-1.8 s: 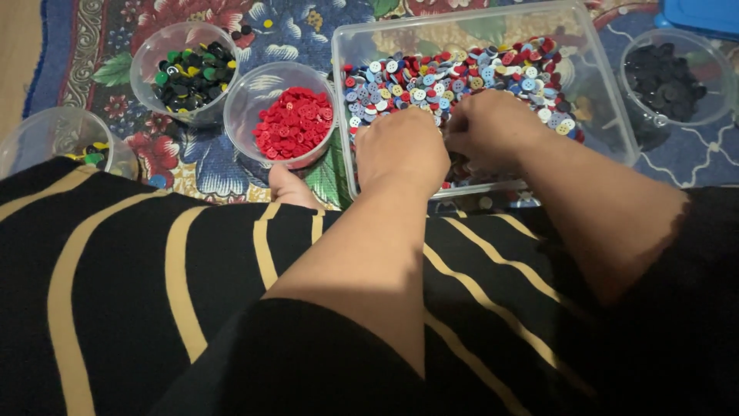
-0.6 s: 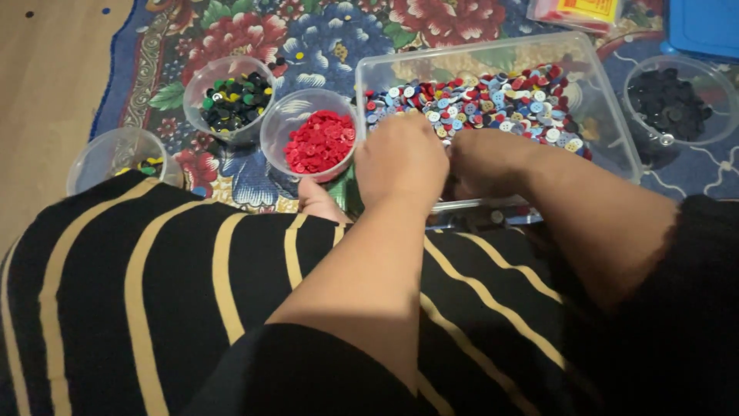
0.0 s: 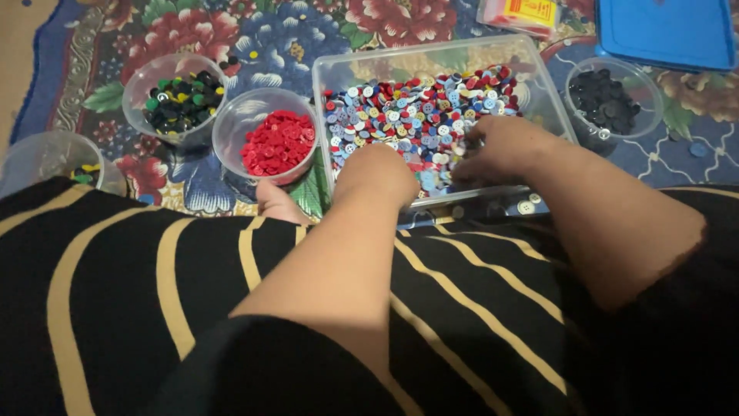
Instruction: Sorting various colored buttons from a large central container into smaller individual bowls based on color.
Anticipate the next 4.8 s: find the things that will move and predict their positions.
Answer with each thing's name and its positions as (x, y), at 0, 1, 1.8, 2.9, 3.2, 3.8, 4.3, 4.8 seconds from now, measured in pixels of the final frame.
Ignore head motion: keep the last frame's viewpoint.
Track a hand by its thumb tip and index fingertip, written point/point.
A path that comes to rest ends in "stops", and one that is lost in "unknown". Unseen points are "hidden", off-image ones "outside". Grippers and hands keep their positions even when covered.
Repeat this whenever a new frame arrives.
left hand: (400, 175)/(386, 176) (375, 138)/(382, 116) (400, 156)/(395, 155) (311, 103)/(319, 105) (380, 108)/(391, 113) (400, 103)/(405, 111) (363, 89)/(370, 101) (329, 97)/(339, 92)
right hand: (455, 172)/(469, 146) (470, 119)/(463, 110) (449, 141)/(448, 140) (425, 133)/(417, 127) (417, 132)/(414, 132) (409, 94)/(389, 96) (406, 87)/(389, 104) (404, 141)/(397, 134)

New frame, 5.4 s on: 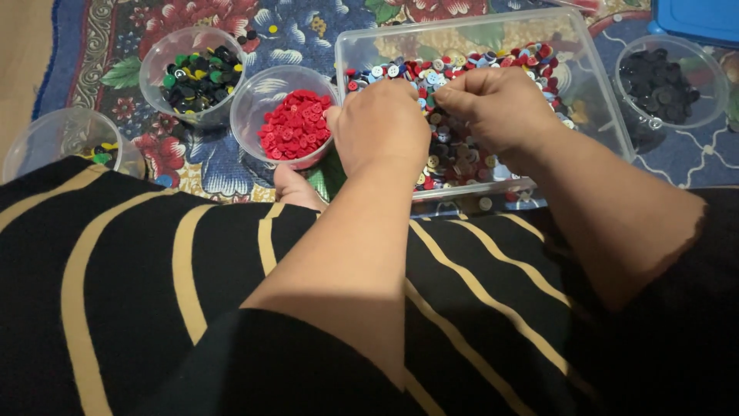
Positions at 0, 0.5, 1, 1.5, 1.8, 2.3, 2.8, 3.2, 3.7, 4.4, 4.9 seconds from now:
left hand: (402, 110)/(417, 120) (374, 80)/(371, 87) (352, 74)/(347, 78) (416, 105)/(422, 102) (421, 108)/(430, 111) (316, 88)/(323, 108) (374, 82)/(375, 86) (415, 105)/(414, 118) (417, 101)/(415, 111) (338, 98)/(317, 100) (418, 154)/(417, 152)
right hand: (443, 97)/(439, 106) (460, 105)/(460, 97) (451, 113)/(445, 104) (445, 116)/(451, 117) (441, 111)/(439, 111) (453, 112)/(445, 100) (439, 117)/(447, 126) (433, 96)/(424, 103) (435, 99)/(424, 96) (521, 115)/(515, 107) (511, 128)/(505, 119)

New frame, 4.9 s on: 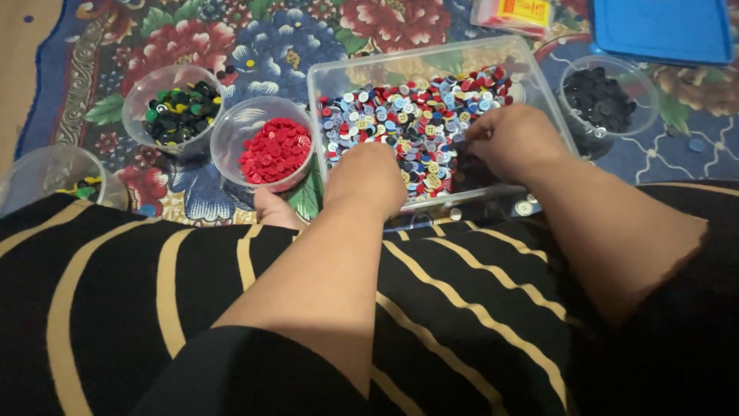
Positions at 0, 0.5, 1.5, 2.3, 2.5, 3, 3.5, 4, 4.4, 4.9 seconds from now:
left hand: (385, 178)/(386, 176) (393, 182)/(395, 178) (401, 181)/(407, 168) (411, 182)/(409, 174) (410, 184)/(408, 174) (409, 186)/(408, 177) (410, 189)/(410, 183) (412, 190)/(414, 184) (414, 187)/(413, 180) (411, 180)/(390, 173)
right hand: (475, 148)/(469, 140) (453, 155)/(451, 152) (635, 70)/(628, 64) (506, 143)/(502, 147) (483, 166)/(479, 151) (512, 110)/(505, 105) (618, 104)/(638, 102) (570, 135)/(567, 119) (513, 138)/(508, 123) (433, 201)/(408, 188)

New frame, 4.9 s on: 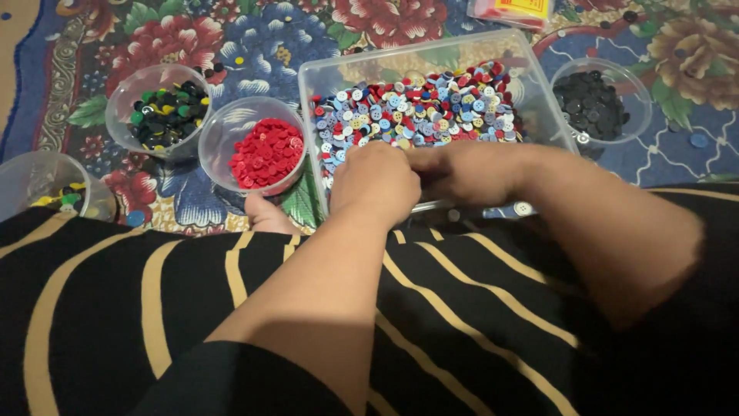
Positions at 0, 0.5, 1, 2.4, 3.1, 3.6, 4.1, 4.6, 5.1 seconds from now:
left hand: (410, 178)/(389, 171) (419, 191)/(400, 189) (374, 156)/(387, 140) (399, 149)/(404, 150) (374, 132)/(392, 126) (371, 133)/(368, 111) (285, 140)/(293, 129) (380, 152)/(379, 163) (377, 155)/(383, 168)
right hand: (432, 200)/(407, 186) (460, 180)/(458, 197) (478, 139)/(453, 120) (432, 152)/(424, 151) (434, 160)/(419, 152) (447, 152)/(435, 144) (420, 170)/(409, 162) (413, 184)/(404, 175) (411, 180)/(417, 176)

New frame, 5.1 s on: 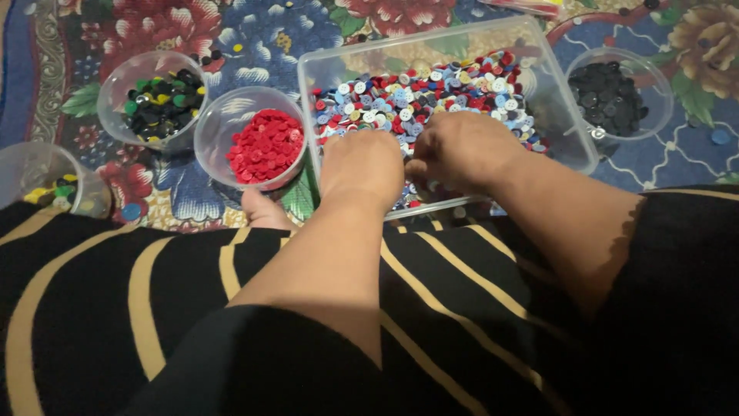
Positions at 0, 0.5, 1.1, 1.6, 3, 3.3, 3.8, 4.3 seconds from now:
left hand: (380, 148)/(386, 161) (372, 111)/(381, 114) (387, 138)/(399, 138) (274, 119)/(274, 126) (382, 142)/(393, 157) (377, 152)/(385, 164) (382, 147)/(391, 159) (298, 109)/(293, 120)
right hand: (414, 173)/(421, 169) (424, 169)/(418, 166) (398, 124)/(405, 131) (402, 141)/(381, 128) (422, 134)/(422, 135) (427, 139)/(427, 132) (406, 159)/(414, 158) (457, 139)/(430, 139)

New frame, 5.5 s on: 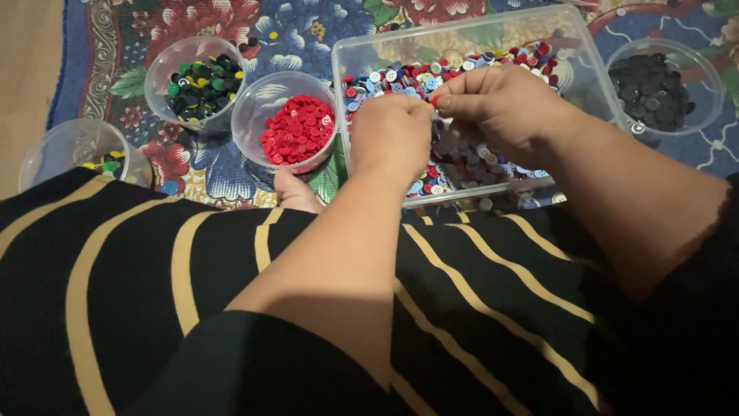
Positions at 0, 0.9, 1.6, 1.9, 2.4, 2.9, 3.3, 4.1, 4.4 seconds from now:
left hand: (420, 113)/(427, 123) (370, 90)/(376, 99) (402, 102)/(398, 112) (354, 90)/(355, 104) (371, 114)/(388, 108) (385, 105)/(395, 105) (376, 97)/(377, 105) (324, 110)/(312, 121) (351, 114)/(332, 111)
right hand: (443, 105)/(437, 107) (435, 134)/(431, 134) (422, 95)/(421, 110) (434, 139)/(426, 134) (441, 107)/(440, 119) (427, 139)/(427, 135) (418, 107)/(419, 110) (412, 176)/(398, 158) (436, 151)/(433, 145)

